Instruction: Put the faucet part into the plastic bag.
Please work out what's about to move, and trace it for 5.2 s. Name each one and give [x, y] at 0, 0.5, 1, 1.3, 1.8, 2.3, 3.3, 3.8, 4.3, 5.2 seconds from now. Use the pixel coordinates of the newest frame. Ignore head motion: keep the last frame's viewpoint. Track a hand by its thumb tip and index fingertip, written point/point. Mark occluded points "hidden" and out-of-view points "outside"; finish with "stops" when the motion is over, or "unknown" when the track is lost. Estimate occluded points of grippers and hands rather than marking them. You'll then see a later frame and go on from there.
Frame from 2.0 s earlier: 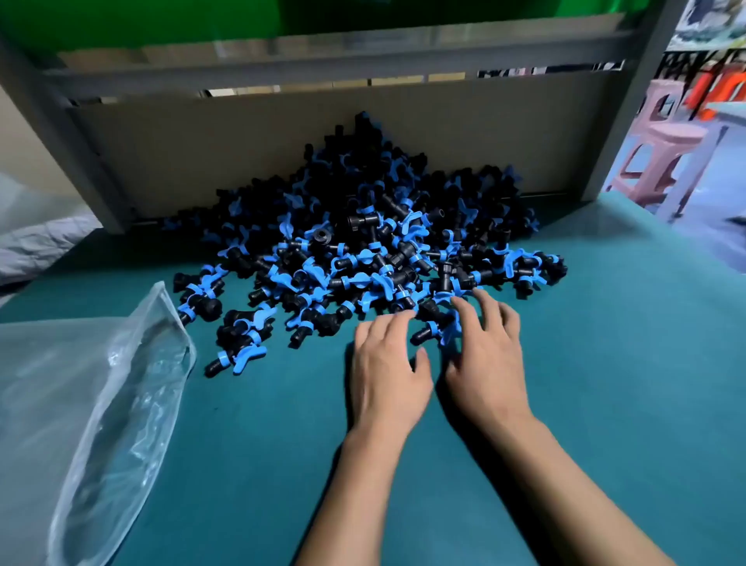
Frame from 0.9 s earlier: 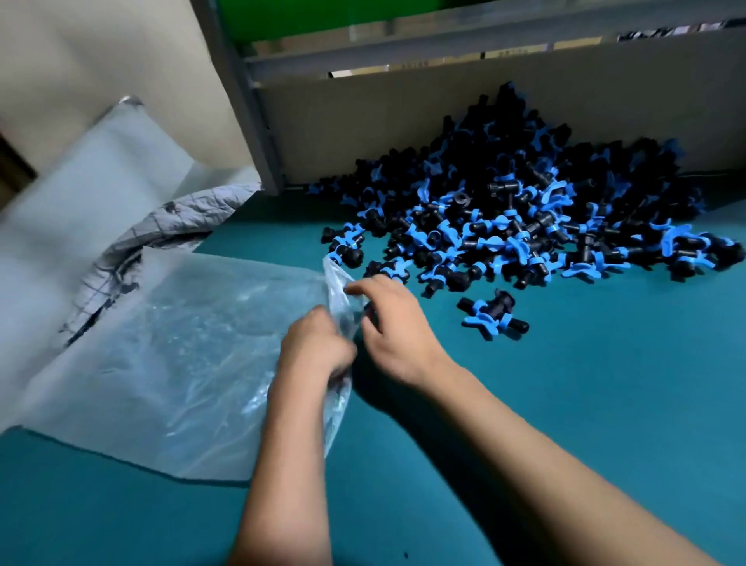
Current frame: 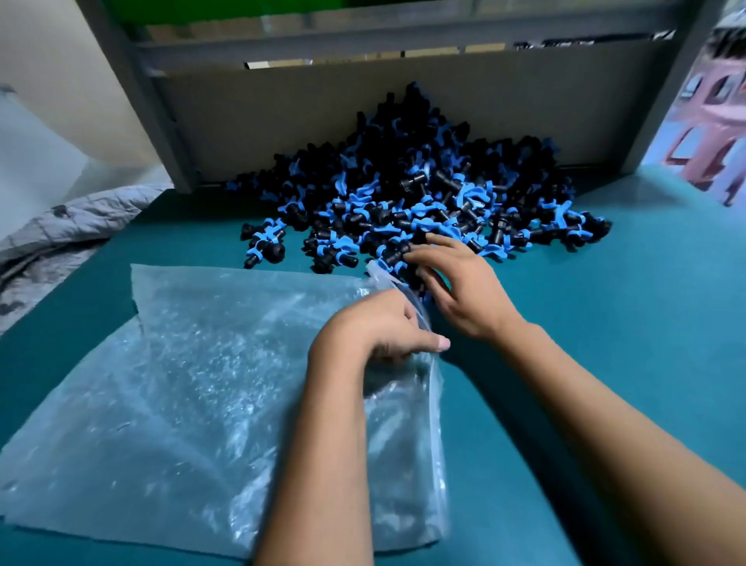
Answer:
clear plastic bag: [227, 403] [248, 402] [262, 381] [262, 381] [262, 381] [262, 381] [262, 381] [262, 381] [270, 385] [269, 376]
black and blue faucet part: [431, 294] [444, 293] [455, 315] [465, 285] [455, 278] [453, 273] [446, 254] [486, 249] [454, 268] [244, 329]
left hand: [445, 340]/[408, 340] [410, 290]/[409, 284] [413, 302]/[439, 294] [438, 289]/[451, 255] [439, 285]/[448, 268] [438, 278]/[441, 270] [434, 268]/[428, 267] [437, 254]/[425, 270] [401, 312]/[402, 303] [397, 257]/[391, 254]
right hand: [425, 271]/[410, 259] [473, 287]/[466, 287] [461, 324]/[460, 288] [480, 265]/[470, 263] [481, 270]/[471, 267] [466, 284]/[468, 270] [465, 269]/[485, 255] [499, 261]/[487, 262] [476, 284]/[474, 261] [448, 266]/[438, 262]

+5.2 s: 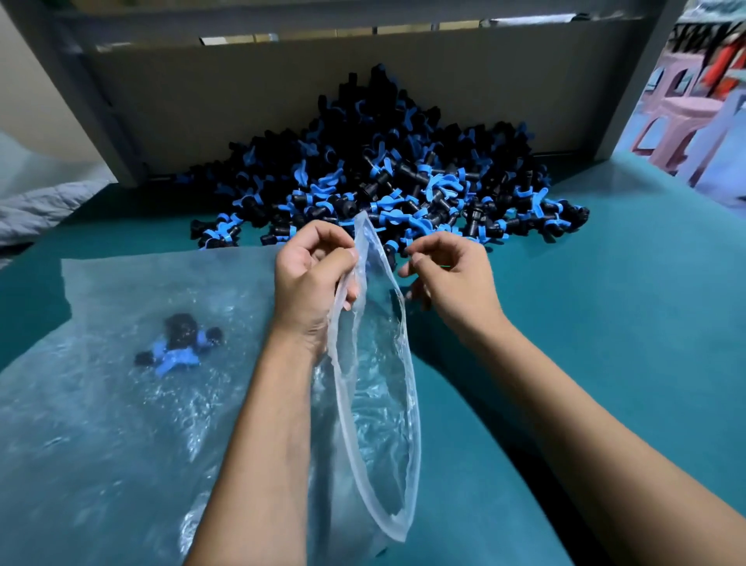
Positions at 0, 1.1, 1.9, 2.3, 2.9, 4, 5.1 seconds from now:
clear plastic bag: [204, 403] [219, 397] [219, 397] [219, 397] [221, 397] [202, 403] [209, 406]
black and blue faucet part: hidden [439, 260] [427, 266] [423, 264] [417, 261] [369, 316] [141, 395]
left hand: [356, 254]/[350, 250] [409, 266]/[407, 251] [396, 276]/[392, 267] [406, 281]/[399, 272] [396, 250]/[395, 270] [361, 234]/[362, 236] [368, 271]/[371, 251]
right hand: [417, 262]/[406, 258] [450, 261]/[452, 247] [460, 258]/[467, 249] [440, 271]/[449, 256] [429, 274]/[440, 262] [388, 315]/[374, 304] [425, 291]/[415, 252]

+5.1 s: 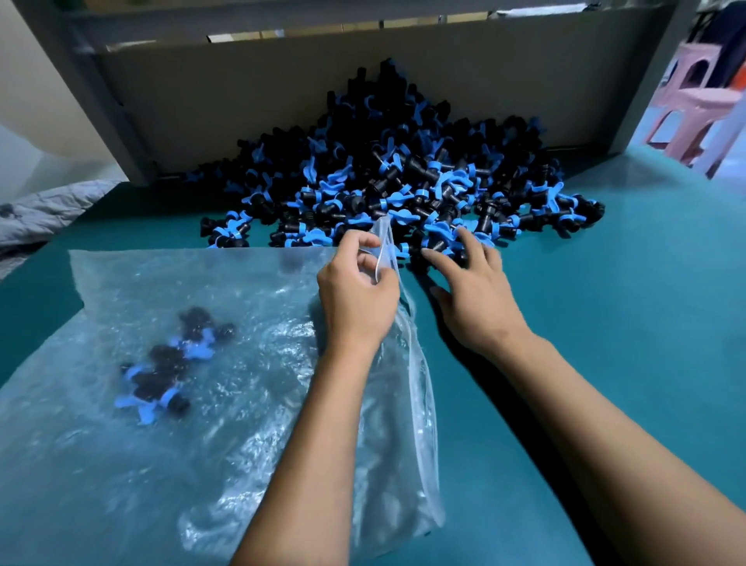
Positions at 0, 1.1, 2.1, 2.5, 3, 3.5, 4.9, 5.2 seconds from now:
clear plastic bag: [221, 403] [233, 395] [233, 395] [233, 395] [238, 393] [237, 397] [225, 399] [230, 394]
black and blue faucet part: [441, 239] [447, 267] [443, 255] [446, 248] [493, 232] [438, 261] [220, 399] [220, 399]
black and blue faucet part: hidden hidden hidden hidden hidden hidden [442, 234] [458, 255]
left hand: [379, 267]/[382, 247] [431, 275]/[426, 267] [416, 267]/[407, 272] [428, 258]/[416, 272] [406, 290]/[400, 274] [376, 264]/[374, 258] [400, 268]/[395, 252] [416, 268]/[407, 256]
right hand: [436, 287]/[426, 248] [464, 273]/[465, 256] [475, 253]/[487, 252] [452, 271]/[467, 260] [510, 249]/[493, 237] [448, 286]/[459, 267] [446, 264]/[450, 221] [471, 264]/[472, 245]

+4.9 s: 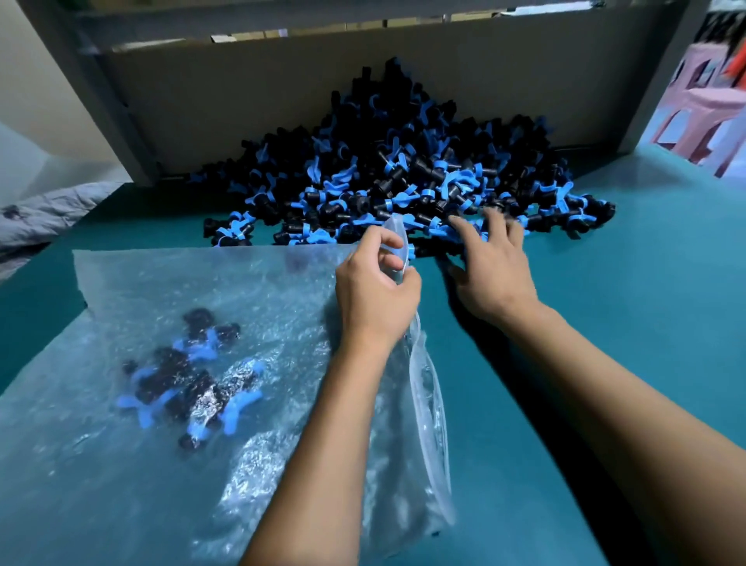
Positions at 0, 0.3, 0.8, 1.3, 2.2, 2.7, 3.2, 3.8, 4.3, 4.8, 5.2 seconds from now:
black and blue faucet part: [449, 235] [465, 256] [455, 259] [453, 266] [445, 244] [505, 230] [403, 294] [262, 327] stops
black and blue faucet part: hidden hidden hidden hidden hidden hidden [501, 255] [501, 255] [471, 272] [467, 263] [452, 270]
left hand: [406, 269]/[401, 253] [423, 269]/[414, 257] [430, 268]/[427, 252] [445, 284]/[429, 261] [417, 249]/[414, 262] [445, 290]/[412, 245] [365, 248]/[370, 236] [392, 235]/[396, 228] [426, 261]/[425, 256] [425, 255]/[418, 254] [445, 279]/[431, 268]
right hand: [452, 265]/[457, 221] [479, 265]/[479, 246] [477, 252]/[470, 261] [471, 250]/[473, 274] [446, 272]/[461, 252] [517, 238]/[488, 251] [422, 310]/[423, 284] [414, 284]/[400, 285] [485, 291]/[481, 280] [496, 260]/[498, 244] [470, 274]/[480, 260]

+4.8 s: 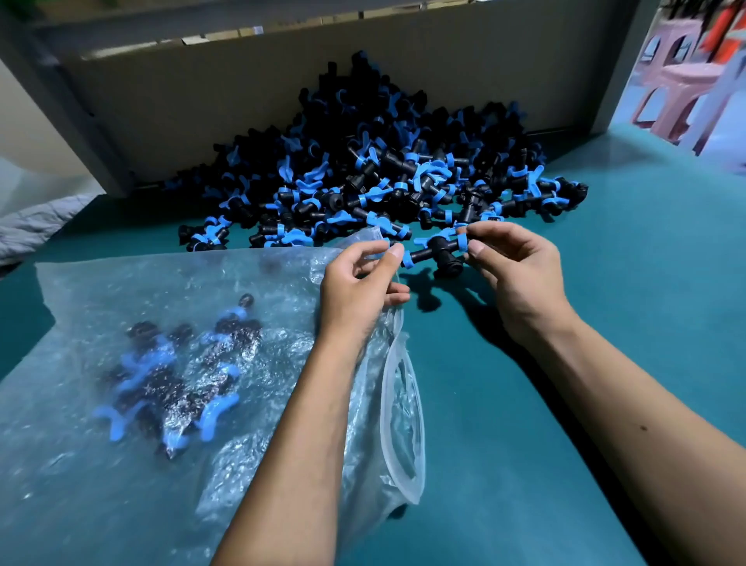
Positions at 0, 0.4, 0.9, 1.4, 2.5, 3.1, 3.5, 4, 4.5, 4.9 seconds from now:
clear plastic bag: [207, 403] [207, 403] [207, 403] [207, 403] [213, 399] [205, 404] [189, 405] [197, 407] [201, 404] [206, 403]
black and blue faucet part: [437, 253] [422, 262] [422, 256] [413, 248] [484, 212] [367, 277] [245, 315] [230, 318] stops
black and blue faucet part: hidden hidden hidden hidden hidden [462, 227] [462, 227] [433, 239] [409, 250] [434, 268]
left hand: [396, 249]/[391, 248] [417, 271]/[403, 261] [413, 265]/[402, 259] [399, 246]/[388, 260] [395, 283]/[378, 257] [338, 225]/[342, 231] [329, 202]/[333, 212] [369, 245]/[363, 248] [360, 256]/[354, 253] [386, 240]/[383, 229]
right hand: [467, 248]/[467, 233] [441, 265]/[450, 250] [446, 258]/[456, 231] [456, 243]/[469, 234] [503, 218]/[478, 233] [379, 292]/[382, 292] [323, 344]/[316, 334] [413, 261]/[409, 230] [403, 263]/[419, 233] [451, 233]/[431, 251]

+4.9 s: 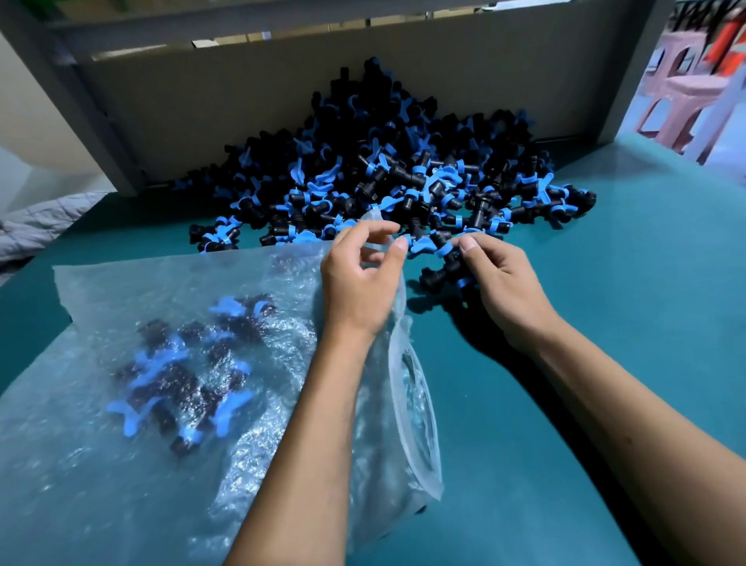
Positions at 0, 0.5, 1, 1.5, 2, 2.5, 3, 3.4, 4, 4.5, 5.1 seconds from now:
black and blue faucet part: [449, 272] [431, 257] [436, 252] [442, 252] [431, 247] [470, 215] [366, 318] [272, 334] [239, 334] stops
black and blue faucet part: hidden hidden hidden hidden hidden [419, 244] [419, 244] [419, 244] [419, 249] [446, 248] [440, 261]
left hand: [400, 243]/[397, 232] [415, 267]/[412, 261] [403, 258]/[403, 255] [413, 262]/[413, 261] [411, 237]/[410, 263] [390, 278]/[377, 263] [362, 217]/[363, 221] [367, 217]/[369, 220] [391, 263]/[383, 255] [383, 274]/[394, 248] [430, 289]/[434, 264]
right hand: [464, 238]/[443, 255] [451, 263]/[454, 255] [465, 248]/[471, 243] [471, 240]/[474, 239] [430, 274]/[451, 255] [484, 226]/[472, 248] [372, 298]/[394, 320] [354, 328]/[342, 323] [425, 266]/[408, 236] [461, 256]/[466, 263] [431, 268]/[449, 262]

